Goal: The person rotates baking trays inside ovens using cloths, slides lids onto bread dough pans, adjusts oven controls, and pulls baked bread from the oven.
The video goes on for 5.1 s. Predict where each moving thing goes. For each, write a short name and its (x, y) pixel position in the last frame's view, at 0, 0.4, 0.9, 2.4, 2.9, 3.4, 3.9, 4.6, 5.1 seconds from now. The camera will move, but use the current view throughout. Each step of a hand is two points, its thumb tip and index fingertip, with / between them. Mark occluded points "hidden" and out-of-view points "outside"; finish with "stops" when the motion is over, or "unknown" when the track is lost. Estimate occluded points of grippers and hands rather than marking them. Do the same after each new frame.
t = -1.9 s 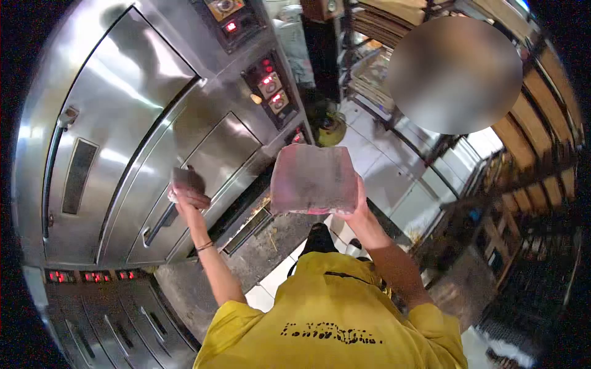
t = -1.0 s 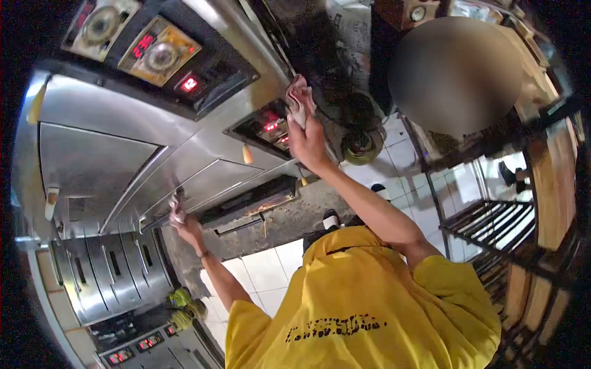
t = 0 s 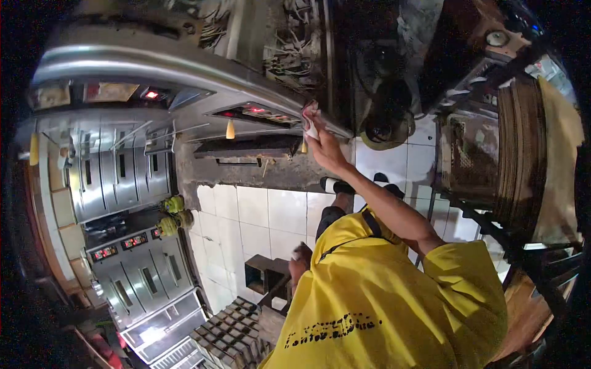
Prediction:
pink checked cloth, stained grey: (301, 254) (290, 229) (304, 254) (287, 275) (316, 269) (334, 253) (324, 251) (322, 252) (324, 257)
pink checked cloth, stained grey: (310, 119) (310, 110) (309, 108) (316, 222) (311, 226) (336, 180) (328, 164) (324, 151) (325, 152)
left hand: (301, 255)/(300, 254) (288, 232)/(288, 226) (306, 260)/(305, 260) (284, 273)/(288, 272) (313, 270)/(315, 269) (330, 253)/(333, 253) (322, 253)/(324, 252) stops
right hand: (307, 135)/(308, 115) (299, 124)/(308, 101) (299, 124)/(306, 103) (316, 223)/(314, 216) (312, 225)/(308, 221) (333, 178)/(326, 172) (326, 158)/(308, 148) (317, 144)/(300, 137) (314, 146)/(300, 138)

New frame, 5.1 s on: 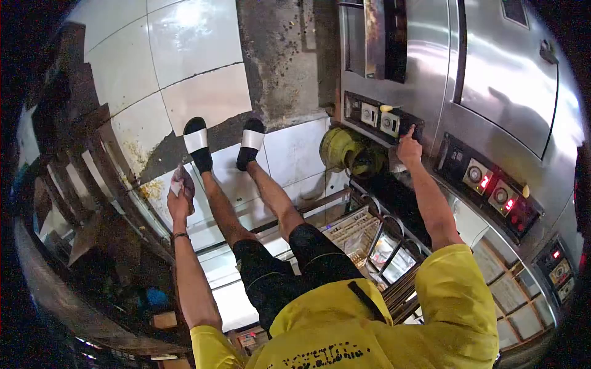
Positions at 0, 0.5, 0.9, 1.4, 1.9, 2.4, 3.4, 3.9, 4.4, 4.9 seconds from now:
pink checked cloth, stained grey: (183, 184) (178, 176) (173, 186) (166, 186) (173, 177) (149, 179) (124, 33) hidden hidden hidden
pink checked cloth, stained grey: (397, 159) (399, 164) (400, 161) (399, 162) (360, 166) (331, 145) outside (360, 63) outside outside
left hand: (182, 183)/(179, 177) (178, 180)/(173, 172) (173, 190)/(168, 182) (168, 190)/(161, 180) (173, 184)/(167, 174) (147, 179)/(144, 175) (116, 32)/(120, 32) unknown
right hand: (402, 141)/(415, 125) (402, 140)/(413, 126) (405, 144)/(407, 130) (404, 147)/(406, 138) (368, 157)/(376, 142) (338, 145)/(343, 148) outside/(345, 6) (362, 50)/(360, 60) outside outside

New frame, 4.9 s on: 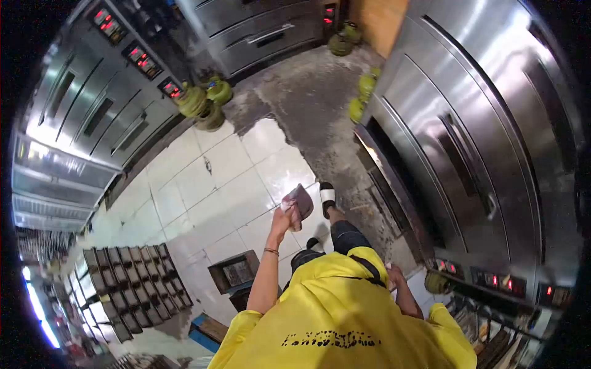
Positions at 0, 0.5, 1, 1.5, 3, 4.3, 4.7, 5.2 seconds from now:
pink checked cloth, stained grey: (297, 205) (250, 246) (198, 172) (126, 114) (67, 193) (42, 163) (39, 166) (46, 157)
pink checked cloth, stained grey: (390, 275) (352, 160) (211, 66) (161, 66) (53, 83) (48, 137) (44, 153) (59, 97)
metal baking tray of golden cake: hidden hidden hidden hidden hidden hidden (35, 141) (51, 113)
steel oven door with window and handle: (55, 94) (55, 94) (55, 94) (55, 94) (56, 107) (50, 130) (53, 134) (53, 134)
left hand: (292, 208)/(295, 207) (249, 232)/(253, 234) (189, 179)/(189, 178) (120, 114)/(121, 113) (66, 203)/(64, 198) (41, 165)/(42, 162) (41, 165)/(39, 163) (48, 162)/(46, 156)
right hand: (384, 267)/(386, 266) (349, 153)/(352, 153) (218, 54)/(212, 58) (168, 52)/(158, 59) (46, 99)/(50, 89) (48, 139)/(49, 135) (41, 143)/(44, 143) (57, 100)/(60, 95)

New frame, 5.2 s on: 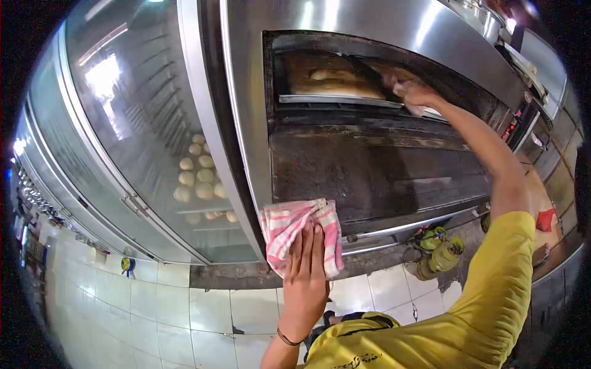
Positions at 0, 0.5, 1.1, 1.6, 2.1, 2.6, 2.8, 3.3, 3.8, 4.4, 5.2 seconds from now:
pink checked cloth, stained grey: (300, 235) (277, 267) (398, 328) (502, 281) (437, 303) (421, 273) (394, 317) outside (465, 320) (431, 314) (314, 319)
pink checked cloth, stained grey: (403, 92) (435, 149) (502, 233) (505, 279) (519, 231) (485, 247) (465, 280) (436, 298) (469, 279) (481, 262) (410, 130)
metal baking tray of golden cake: (331, 77) (359, 107) (458, 218) (502, 218) (480, 196) (461, 190) (442, 196) (357, 226) (375, 234) (403, 189) (341, 89)
left hand: (314, 269)/(316, 232) (279, 290)/(278, 282) (392, 352)/(383, 325) (502, 294)/(503, 287) (429, 320)/(428, 293) (423, 257)/(422, 255) (394, 307)/(382, 299) outside (462, 331)/(460, 323) (438, 314)/(435, 304) (300, 322)/(288, 312)
right hand: (394, 91)/(399, 90) (429, 151)/(431, 147) (503, 246)/(504, 234) (518, 274)/(510, 267) (530, 229)/(524, 226) (493, 250)/(488, 245) (462, 283)/(456, 280) (433, 309)/(437, 298) (474, 277)/(470, 274) (495, 259)/(490, 256) (418, 113)/(415, 112)

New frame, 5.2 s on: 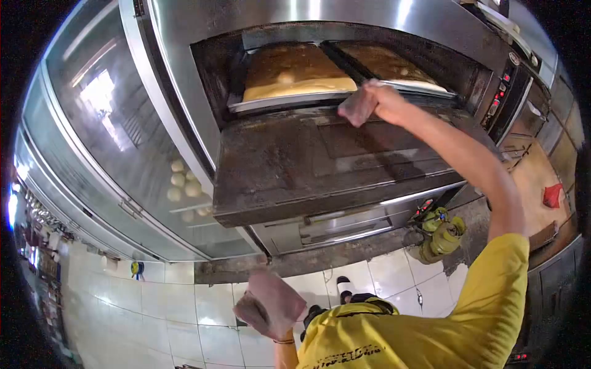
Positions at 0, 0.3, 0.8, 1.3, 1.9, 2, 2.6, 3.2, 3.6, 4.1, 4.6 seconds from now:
pink checked cloth, stained grey: (270, 303) (254, 307) (320, 287) (432, 248) (450, 253) (399, 246) outside (452, 246) (465, 218) (490, 241) (456, 208)
pink checked cloth, stained grey: (359, 104) (386, 75) (410, 117) (473, 217) (511, 241) (511, 221) (414, 259) (476, 265) (499, 274) (535, 241) (527, 248)
metal baking tray of golden cake: (390, 67) (388, 67) (407, 86) (452, 142) (455, 174) (436, 172) (378, 159) (418, 158) (434, 156) (491, 201) (497, 188)
left hand: (254, 305)/(244, 294) (244, 308)/(228, 303) (291, 286)/(291, 271) (415, 240)/(422, 224) (454, 240)/(449, 234) (395, 236)/(396, 228) outside (440, 244)/(446, 226) (465, 198)/(468, 211) (492, 230)/(489, 225) (456, 198)/(456, 198)
right hand: (365, 85)/(363, 85) (382, 76)/(384, 74) (415, 128)/(411, 118) (470, 245)/(473, 225) (521, 234)/(513, 224) (512, 227)/(515, 213) (442, 254)/(425, 248) (491, 263)/(485, 254) (512, 274)/(508, 265) (536, 238)/(530, 229) (539, 239)/(535, 232)

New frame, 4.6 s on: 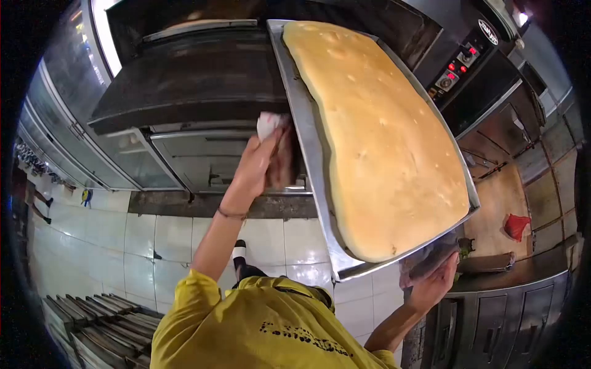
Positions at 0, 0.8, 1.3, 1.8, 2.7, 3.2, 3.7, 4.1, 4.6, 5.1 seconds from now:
pink checked cloth, stained grey: (277, 148) (164, 181) (165, 147) (136, 64) (154, 200) (160, 299) (139, 227) (128, 216) (125, 209) (153, 270)
pink checked cloth, stained grey: (428, 261) (330, 49) (333, 35) (349, 165) (246, 128) (249, 132) (254, 183) (201, 183) (190, 206) (226, 196)
metal baking tray of golden cake: (374, 143) (278, 12) (268, 5) hidden hidden hidden hidden hidden hidden hidden
steel oven door with window and handle: (249, 83) (249, 83) (234, 97) (252, 51) (246, 55) stops
steel oven door with window and handle: (235, 148) (235, 148) (235, 148) (235, 148) (250, 136) (254, 133) (254, 161) (258, 172) (258, 172) (257, 167)
left hand: (275, 133)/(284, 135) (152, 188)/(157, 179) (156, 145)/(161, 141) (129, 74)/(129, 75) (148, 208)/(142, 196) (156, 293)/(157, 281) (131, 241)/(128, 228) (117, 215)/(121, 212) (108, 215)/(117, 199) (138, 275)/(144, 272)
right hand: (455, 258)/(452, 243) (340, 31)/(334, 31) (348, 36)/(351, 26) (356, 167)/(366, 154) (240, 131)/(247, 124) (244, 133)/(251, 128) (242, 187)/(248, 180) (213, 171)/(211, 173) (197, 191)/(192, 199) (235, 189)/(228, 190)

